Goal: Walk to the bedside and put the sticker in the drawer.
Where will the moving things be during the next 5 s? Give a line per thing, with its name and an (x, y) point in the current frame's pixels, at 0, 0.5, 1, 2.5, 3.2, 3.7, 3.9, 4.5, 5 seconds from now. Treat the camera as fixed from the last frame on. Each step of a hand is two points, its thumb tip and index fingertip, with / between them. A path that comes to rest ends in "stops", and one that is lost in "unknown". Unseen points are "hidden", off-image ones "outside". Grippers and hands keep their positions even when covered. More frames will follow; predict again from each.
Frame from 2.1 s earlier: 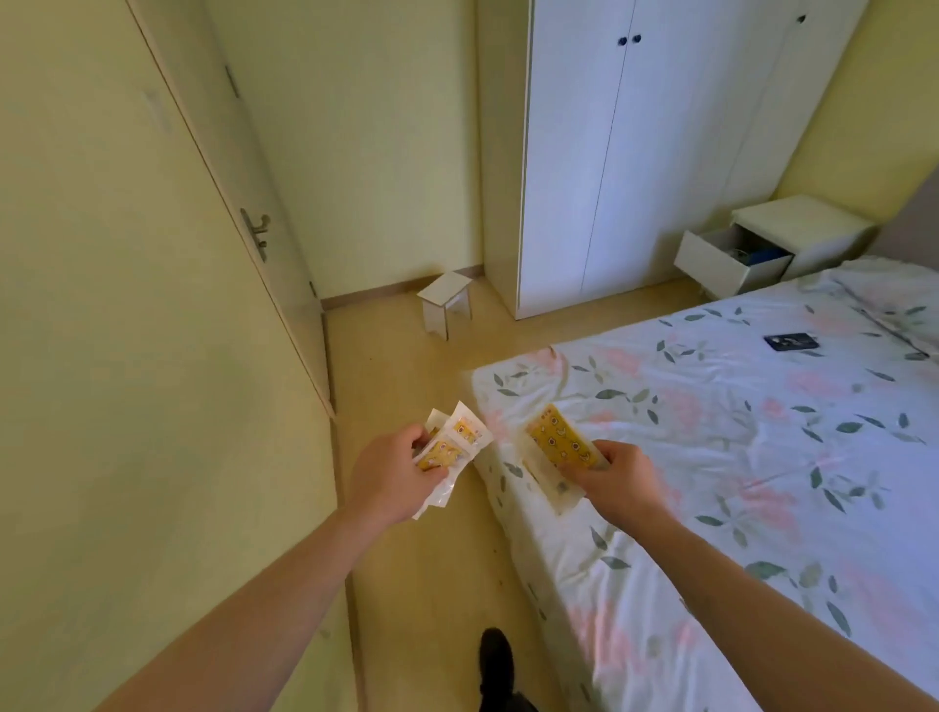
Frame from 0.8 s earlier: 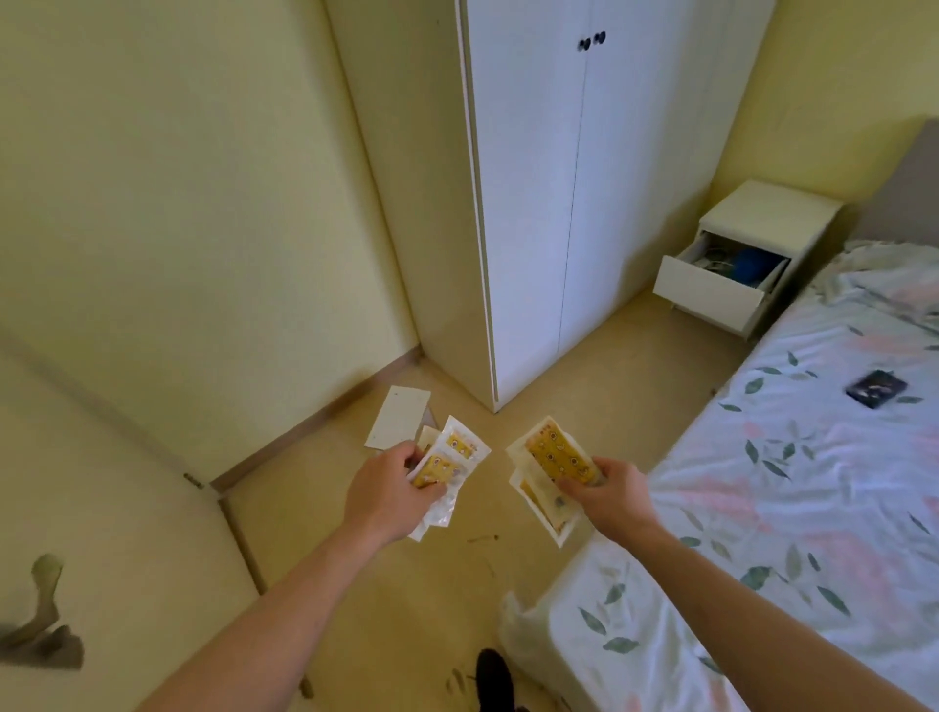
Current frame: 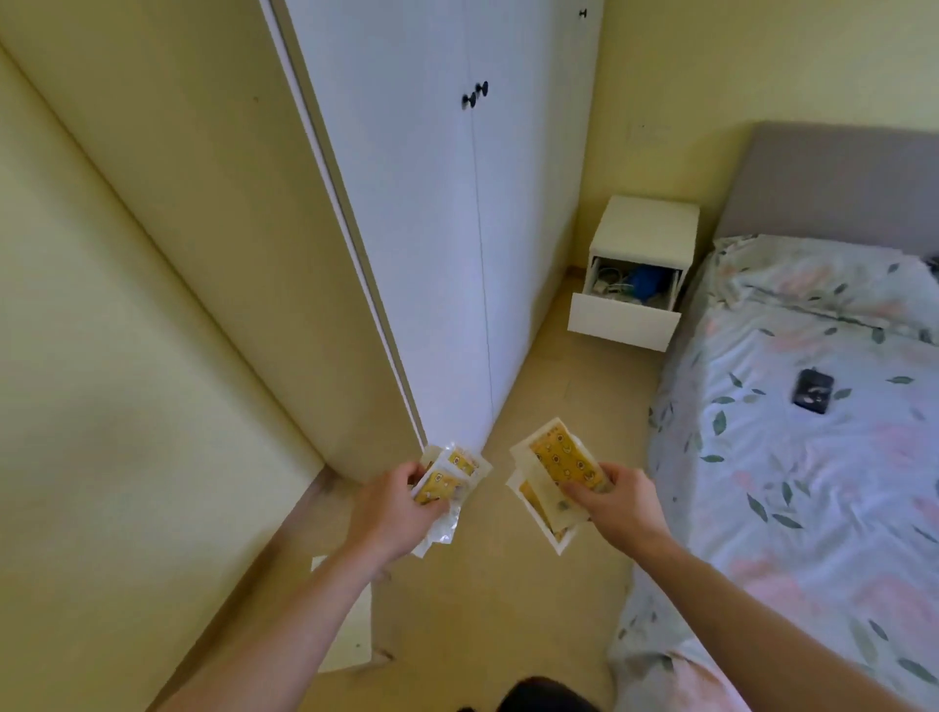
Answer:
bunch of yellow sticker packets: (448, 486) (565, 326) (581, 249) (611, 239) (622, 269) (620, 270) (605, 281) (623, 274) hidden
bunch of yellow sticker packets: (558, 477) (658, 370) (650, 274) (653, 277) (668, 304) (668, 311) (665, 311) (665, 308) (620, 297)
left hand: (450, 505)/(434, 501) (568, 330)/(554, 322) (589, 243)/(577, 240) (617, 236)/(613, 233) (627, 263)/(624, 265) (622, 262)/(621, 266) (608, 270)/(603, 279) (606, 274)/(598, 279) (603, 276)/(606, 276)
right hand: (563, 485)/(568, 488) (663, 349)/(664, 354) (658, 242)/(659, 245) (662, 248)/(662, 247) (669, 276)/(672, 276) (669, 282)/(671, 284) (668, 282)/(669, 283) (666, 279)/(668, 281) (645, 272)/(657, 287)

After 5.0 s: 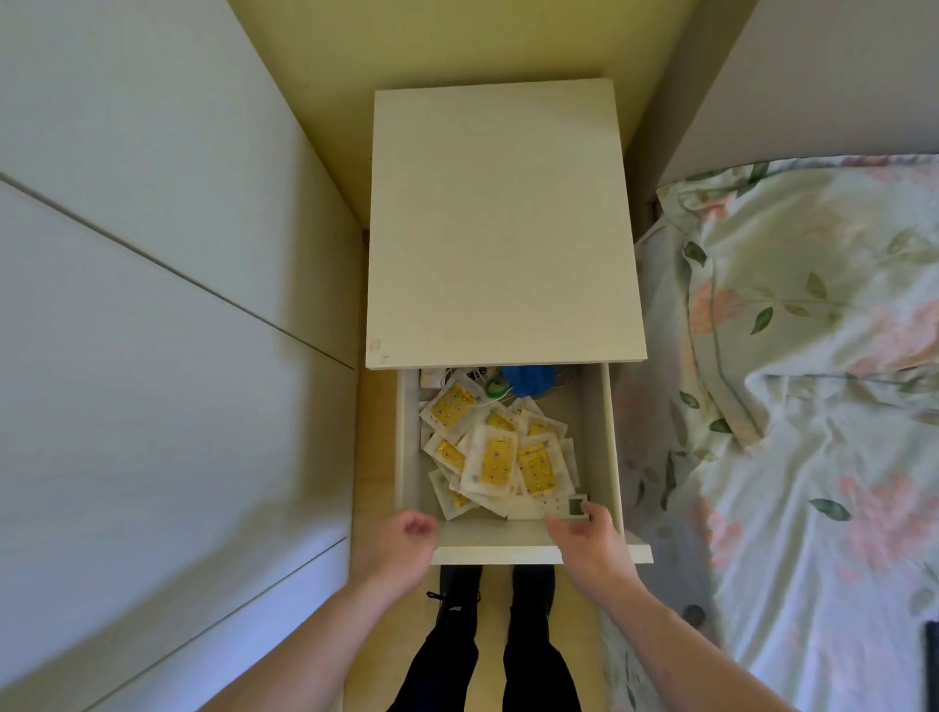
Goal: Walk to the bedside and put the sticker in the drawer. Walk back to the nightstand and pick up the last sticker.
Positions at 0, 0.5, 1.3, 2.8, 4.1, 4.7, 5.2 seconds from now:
left hand: (433, 533)/(442, 522) (501, 615)/(510, 583) unknown
right hand: (547, 506)/(583, 498) (626, 624)/(654, 568) unknown

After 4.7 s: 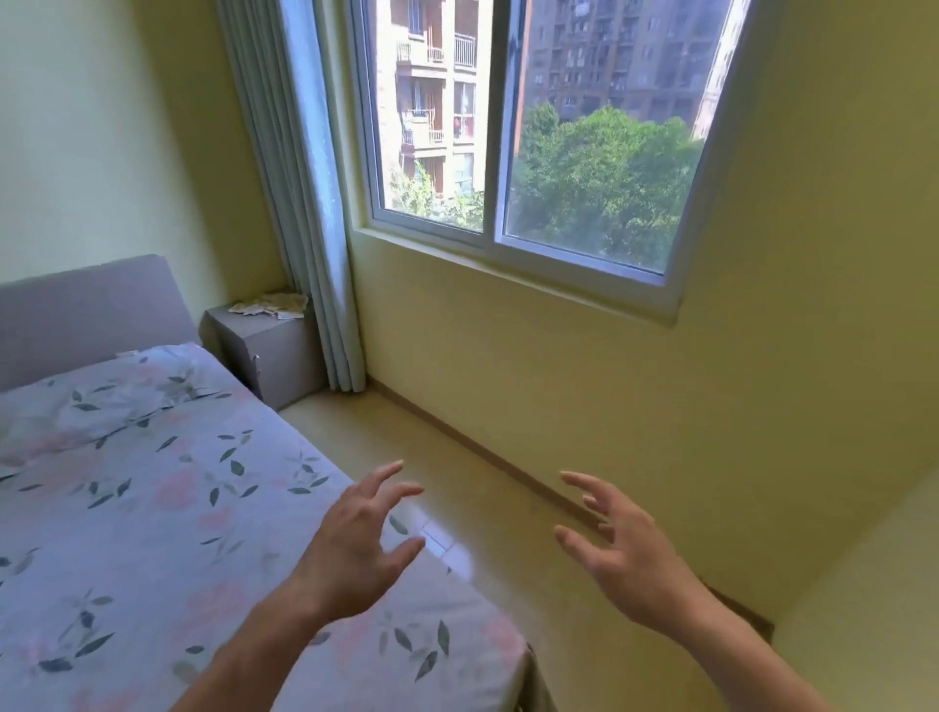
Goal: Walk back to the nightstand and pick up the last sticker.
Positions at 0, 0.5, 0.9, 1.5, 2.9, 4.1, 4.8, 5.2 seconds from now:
bunch of shiny yellow sticker packets: hidden hidden hidden hidden (253, 219) (244, 282) stops
bunch of white-backed sticker packets: hidden hidden hidden hidden (270, 220) (270, 279) (265, 273) (265, 280)
left hand: (428, 532)/(429, 482) (551, 403)/(540, 378) (498, 368)/(478, 350) (388, 283)/(376, 273) (259, 242)/(252, 241) (250, 295)/(239, 302) (248, 306)/(237, 310) (242, 305)/(238, 306)
right hand: (558, 527)/(562, 468) (633, 390)/(628, 364) (561, 331)/(549, 312) (427, 264)/(418, 253) (287, 233)/(283, 230) (275, 291)/(284, 289) (272, 286)/(273, 286) (271, 292)/(274, 292)

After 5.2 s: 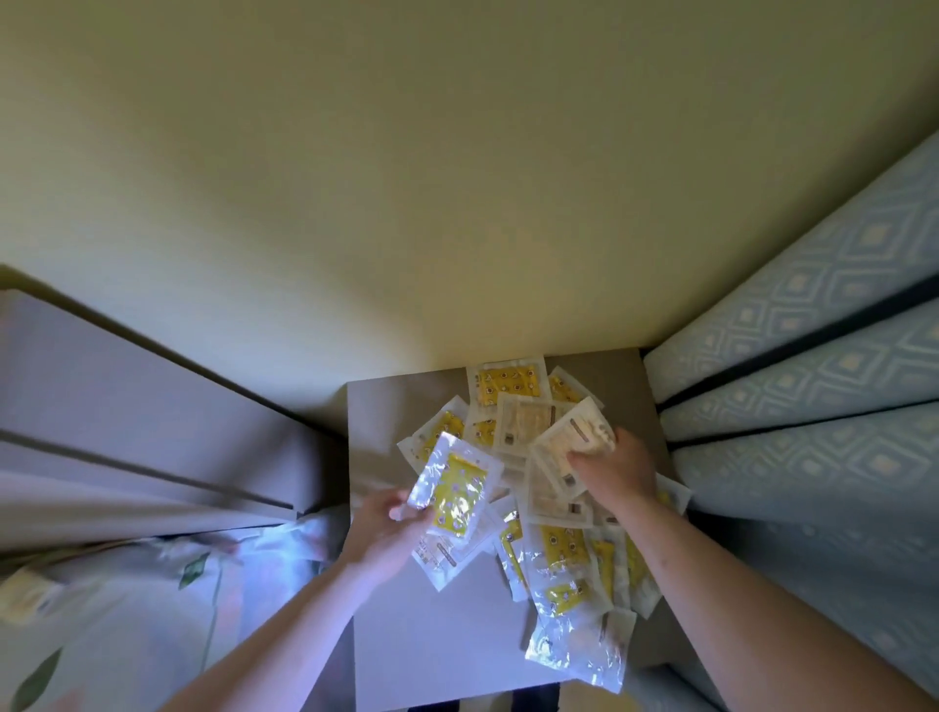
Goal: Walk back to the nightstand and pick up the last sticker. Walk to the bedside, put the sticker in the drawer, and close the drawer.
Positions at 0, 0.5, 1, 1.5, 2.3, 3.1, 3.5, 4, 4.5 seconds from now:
bunch of shiny yellow sticker packets: (455, 490) (468, 574) (432, 613) outside (357, 682) outside hidden hidden hidden
bunch of white-backed sticker packets: (574, 446) (580, 509) (631, 565) outside (559, 600) outside hidden hidden hidden
left hand: (433, 510)/(415, 516) (445, 550)/(433, 551) (411, 589)/(407, 577) (406, 692)/(401, 684) (344, 610)/(340, 608) outside unknown
right hand: (570, 453)/(580, 447) (567, 515)/(579, 514) (617, 572)/(628, 558) outside (556, 576)/(570, 583) outside outside unknown

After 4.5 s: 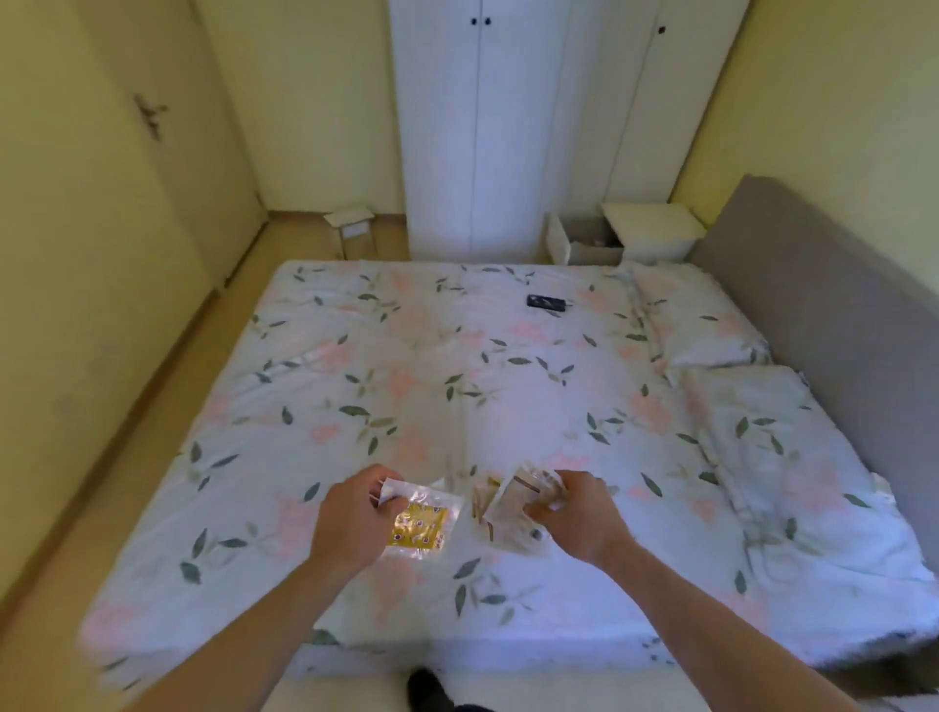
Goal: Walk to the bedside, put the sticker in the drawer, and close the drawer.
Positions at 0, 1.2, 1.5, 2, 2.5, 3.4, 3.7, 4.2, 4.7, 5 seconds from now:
bunch of shiny yellow sticker packets: (420, 521) outside outside outside (69, 164) (207, 97) (248, 95) (329, 94) (407, 93) (452, 102)
bunch of white-backed sticker packets: (515, 509) outside outside (34, 226) (114, 164) (244, 109) (275, 105) (345, 113) (422, 106) (460, 115)
left hand: (399, 498)/(401, 491) outside outside outside (76, 159)/(73, 158) (209, 96)/(207, 95) (252, 94)/(250, 92) (336, 92)/(332, 90) (413, 90)/(410, 88) (458, 99)/(455, 97)
right hand: (530, 508)/(554, 514) outside outside (45, 223)/(43, 225) (123, 169)/(116, 166) (249, 111)/(246, 110) (278, 107)/(277, 105) (345, 115)/(347, 112) (421, 107)/(425, 106) (458, 115)/(464, 115)

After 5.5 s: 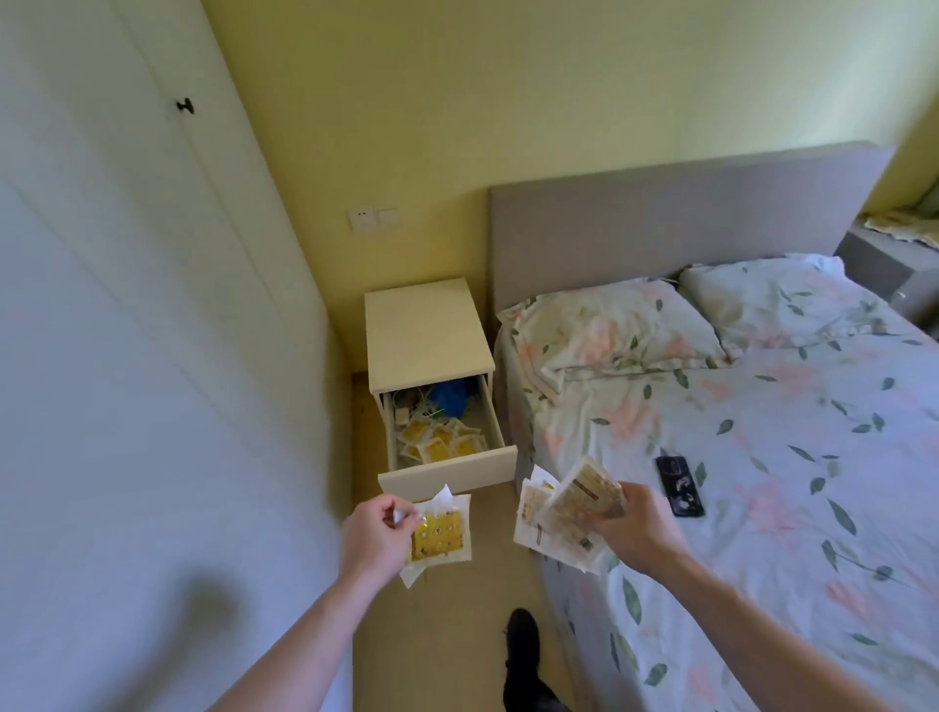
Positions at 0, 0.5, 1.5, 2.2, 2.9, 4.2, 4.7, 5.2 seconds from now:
bunch of shiny yellow sticker packets: (437, 534) (434, 421) (415, 388) (424, 384) (424, 384) hidden hidden hidden
bunch of white-backed sticker packets: (568, 515) (536, 419) (505, 405) (494, 428) (476, 435) (495, 446) (441, 443) (441, 443)
left hand: (423, 510)/(414, 513) (423, 409)/(421, 410) (409, 385)/(409, 382) (425, 394)/(424, 397) (420, 386)/(422, 388) (398, 413)/(396, 412) (397, 404)/(399, 399) (430, 373)/(434, 366)
right hand: (588, 516)/(585, 504) (540, 382)/(547, 377) (491, 353)/(492, 352) (477, 376)/(482, 375) (461, 385)/(464, 387) (481, 401)/(478, 398) (465, 396)/(476, 391) (481, 367)/(490, 356)

